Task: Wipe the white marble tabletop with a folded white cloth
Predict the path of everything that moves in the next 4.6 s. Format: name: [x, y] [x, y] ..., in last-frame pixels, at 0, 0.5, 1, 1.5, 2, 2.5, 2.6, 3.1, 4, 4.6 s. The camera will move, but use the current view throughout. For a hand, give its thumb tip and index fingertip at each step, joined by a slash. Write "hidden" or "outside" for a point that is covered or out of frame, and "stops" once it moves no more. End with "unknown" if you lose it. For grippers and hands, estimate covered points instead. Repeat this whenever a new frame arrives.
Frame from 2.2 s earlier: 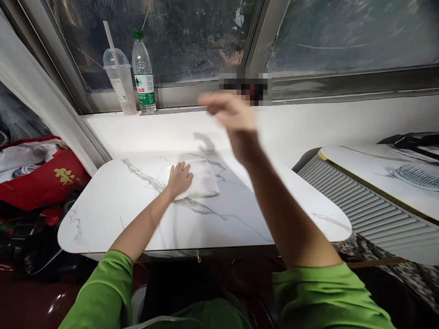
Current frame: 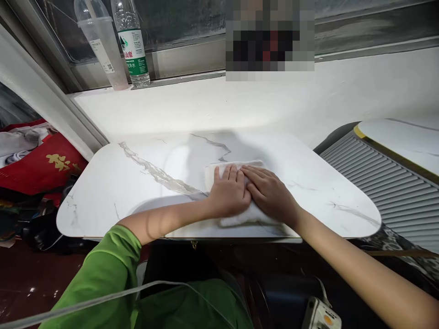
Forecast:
folded white cloth: [240, 193] [227, 147] [231, 161] [259, 197] [241, 148] [245, 161] [253, 169] [315, 201] [266, 142] [262, 201]
left hand: [246, 186]/[241, 170] [230, 140]/[229, 132] [236, 155]/[231, 145] [272, 190]/[263, 172] [244, 139]/[242, 132] [248, 152]/[243, 143] [258, 162]/[251, 151] [326, 192]/[311, 172] [273, 135]/[270, 128] [275, 198]/[268, 178]
right hand: [247, 180]/[236, 170] [232, 137]/[224, 135] [238, 152]/[228, 146] [273, 186]/[258, 174] [246, 138]/[238, 136] [251, 151]/[240, 146] [259, 161]/[248, 153] [328, 186]/[306, 175] [277, 135]/[265, 130] [279, 196]/[263, 177]

